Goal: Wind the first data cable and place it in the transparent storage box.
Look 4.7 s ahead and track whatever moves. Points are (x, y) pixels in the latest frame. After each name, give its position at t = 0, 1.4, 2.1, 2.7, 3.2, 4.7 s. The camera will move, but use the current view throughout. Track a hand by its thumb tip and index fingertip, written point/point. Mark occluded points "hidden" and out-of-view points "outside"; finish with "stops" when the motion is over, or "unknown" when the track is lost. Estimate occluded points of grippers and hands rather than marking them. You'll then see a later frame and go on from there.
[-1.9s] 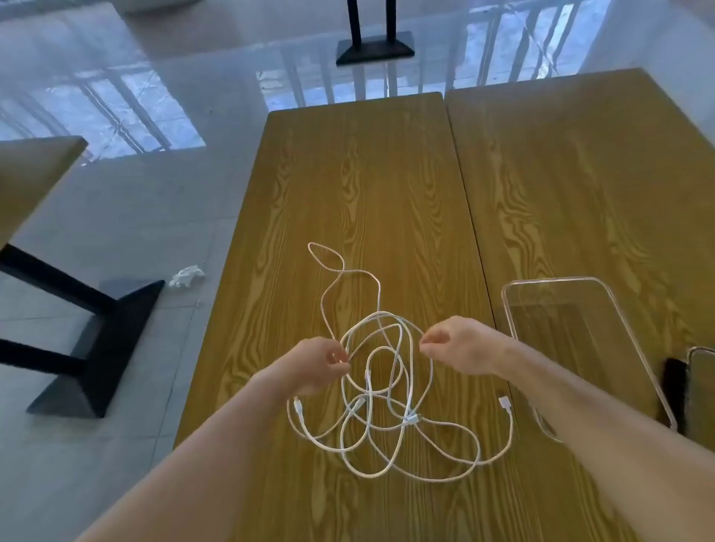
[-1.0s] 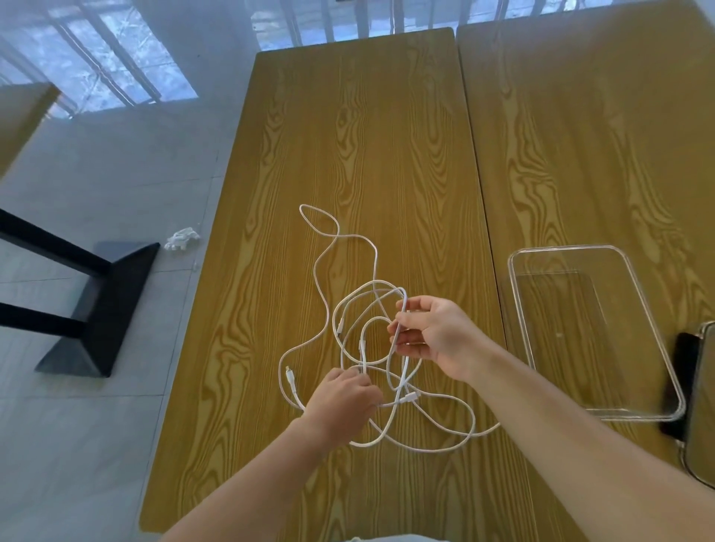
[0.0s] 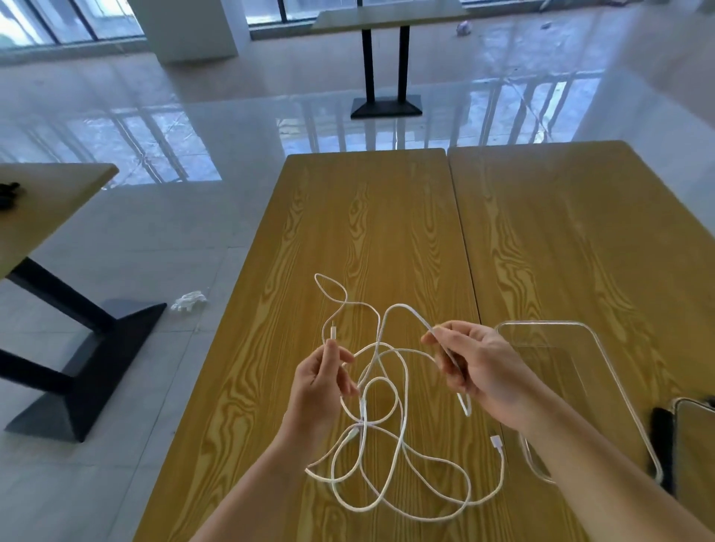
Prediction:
grayish-white data cable: (397, 341) (380, 334) (375, 366) (362, 359) (352, 371) (352, 322)
left hand: (330, 340)/(356, 362) (332, 302)/(346, 330) (364, 295)/(394, 329) (351, 275)/(379, 301) (341, 264)/(366, 302) (332, 274)/(366, 286)
right hand: (432, 329)/(419, 343) (400, 333)/(378, 339) (394, 400)/(389, 408) (374, 409)/(364, 417) (413, 409)/(416, 412) (384, 315)/(355, 297)

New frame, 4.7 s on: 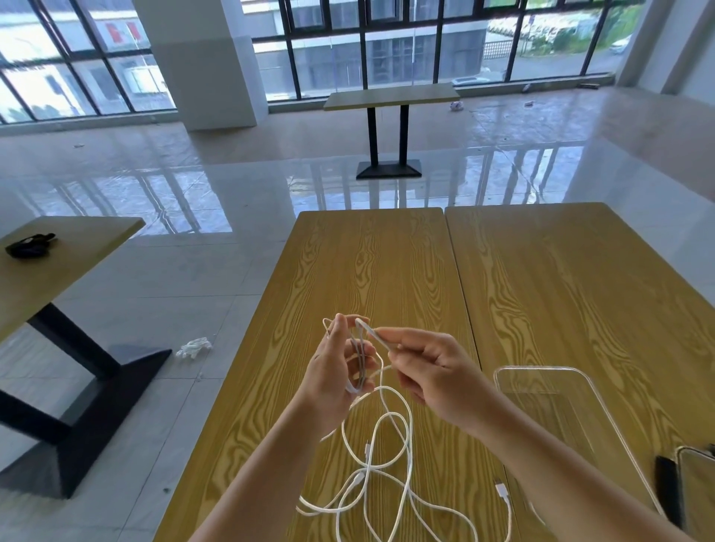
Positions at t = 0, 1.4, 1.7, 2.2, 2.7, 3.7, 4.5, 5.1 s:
grayish-white data cable: (362, 358) (360, 349) (371, 353) (379, 347) (383, 340) (366, 347) (371, 344) (374, 339)
left hand: (345, 315)/(374, 326) (366, 289)/(369, 302) (375, 321)/(382, 313) (364, 324)/(378, 334) (370, 323)/(379, 322) (360, 311)/(367, 316) (378, 317)/(383, 318) (371, 310)/(382, 316)
right hand: (390, 350)/(366, 333) (406, 398)/(396, 405) (417, 377)/(428, 390) (429, 344)/(433, 358) (410, 332)/(397, 335) (397, 382)/(381, 379) (443, 352)/(446, 368) (409, 332)/(388, 330)

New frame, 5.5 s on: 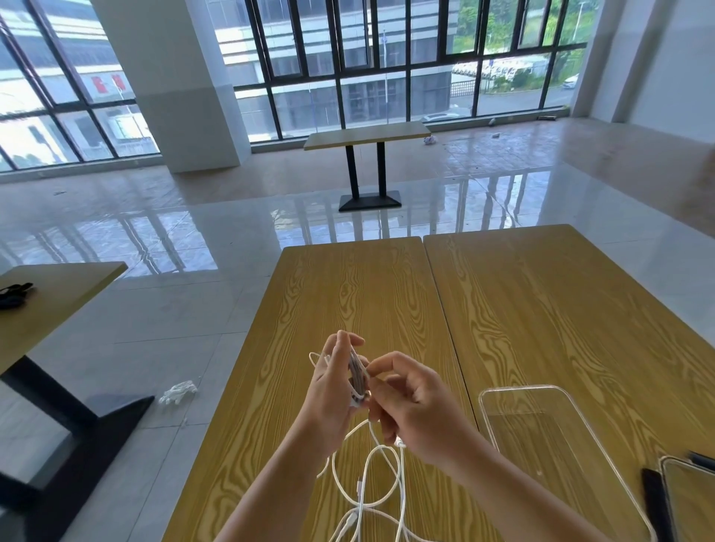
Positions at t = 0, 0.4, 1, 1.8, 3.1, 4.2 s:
grayish-white data cable: (356, 378) (354, 378) (359, 382) (386, 392) (401, 401) (415, 394)
left hand: (344, 332)/(366, 347) (361, 348)/(360, 357) (367, 355)/(370, 358) (388, 359)/(398, 365) (394, 367)/(418, 380) (400, 388)/(405, 383)
right hand: (367, 379)/(360, 383) (363, 401)/(351, 406) (423, 405)/(426, 410) (413, 407)/(402, 394) (418, 350)/(430, 357) (435, 382)/(427, 375)

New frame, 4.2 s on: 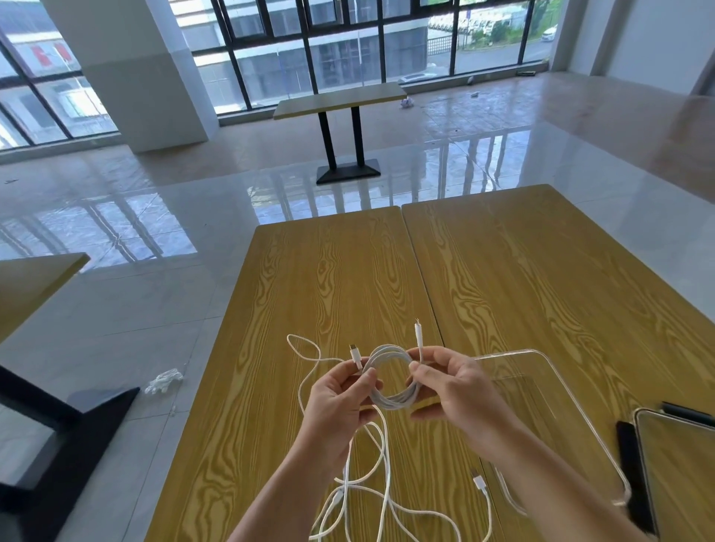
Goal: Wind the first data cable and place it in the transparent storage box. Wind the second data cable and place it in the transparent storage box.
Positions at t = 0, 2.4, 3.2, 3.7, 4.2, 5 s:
grayish-white data cable: (390, 377) (515, 389) stops
thick white data cable: (360, 483) (360, 483) (360, 483) (360, 483) (360, 483) (293, 480)
left hand: (374, 371)/(379, 366) (500, 382)/(497, 384) (446, 374)/(454, 378) (323, 412)/(334, 414) (267, 493)/(271, 490) (266, 516)/(264, 518)
right hand: (410, 363)/(402, 356) (533, 406)/(520, 409) (544, 400)/(519, 403) (468, 415)/(447, 421) (364, 470)/(356, 475) (310, 522)/(310, 528)

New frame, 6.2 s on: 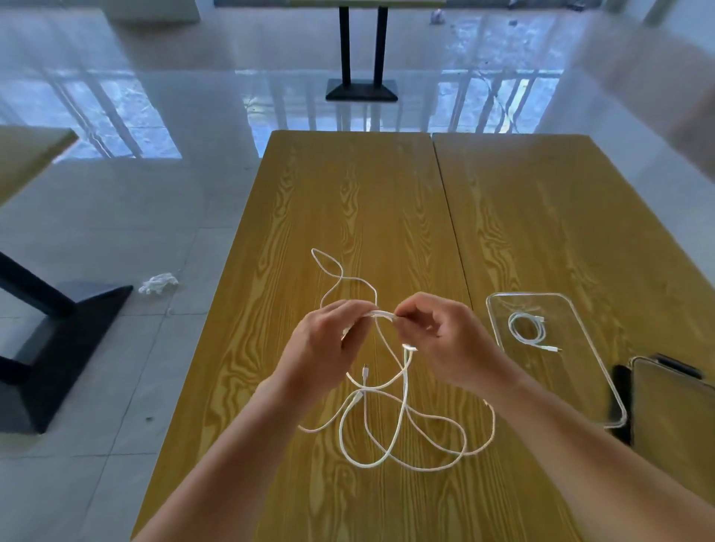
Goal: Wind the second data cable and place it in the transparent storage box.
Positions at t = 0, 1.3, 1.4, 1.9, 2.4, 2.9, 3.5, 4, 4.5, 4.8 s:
thick white data cable: (380, 363) (388, 280) (383, 280) (382, 270) (389, 237) (390, 230) (401, 247) (348, 214) (374, 206) (386, 207)
left hand: (368, 317)/(374, 306) (371, 189)/(413, 197) (355, 185)/(399, 192) (318, 160)/(359, 168) (351, 168)/(400, 182) (384, 171)/(423, 174) (388, 159)/(419, 191) (300, 89)/(347, 115) (356, 128)/(393, 150) (385, 135)/(417, 157)
right hand: (395, 321)/(391, 326) (407, 285)/(394, 286) (406, 289)/(388, 288) (436, 292)/(437, 311) (425, 219)/(392, 220) (422, 207)/(397, 205) (403, 225)/(380, 235) (429, 300)/(420, 311) (432, 187)/(411, 197) (416, 192)/(399, 180)

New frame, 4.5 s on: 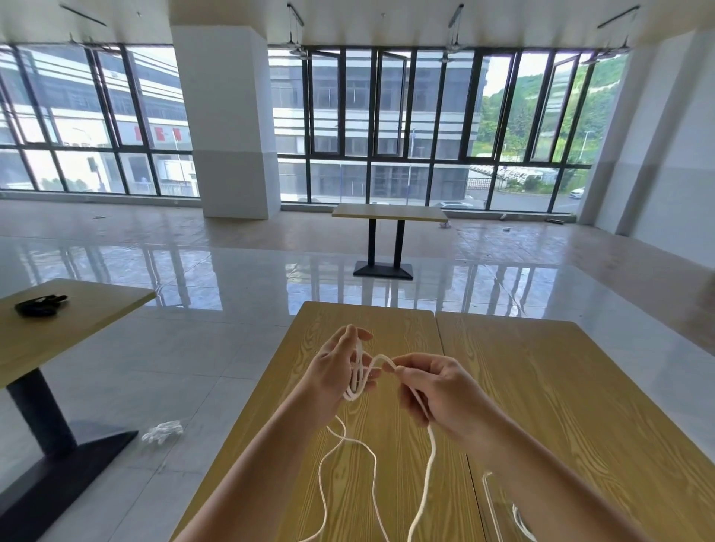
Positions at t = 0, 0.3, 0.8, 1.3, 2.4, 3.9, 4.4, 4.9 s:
thick white data cable: (366, 374) (375, 376) (375, 401) (339, 374) (366, 370) (344, 364) (352, 370) (364, 378)
left hand: (352, 326)/(375, 340) (368, 333)/(389, 346) (385, 335)/(392, 356) (315, 305)/(334, 322) (359, 328)/(374, 344) (339, 308)/(353, 323) (350, 328)/(359, 346) (366, 328)/(375, 350)
right hand: (394, 367)/(378, 373) (383, 370)/(370, 362) (370, 378)/(359, 381) (374, 434)/(359, 441) (395, 348)/(378, 340) (395, 389)/(393, 406) (383, 371)/(360, 365) (376, 365)/(356, 352)

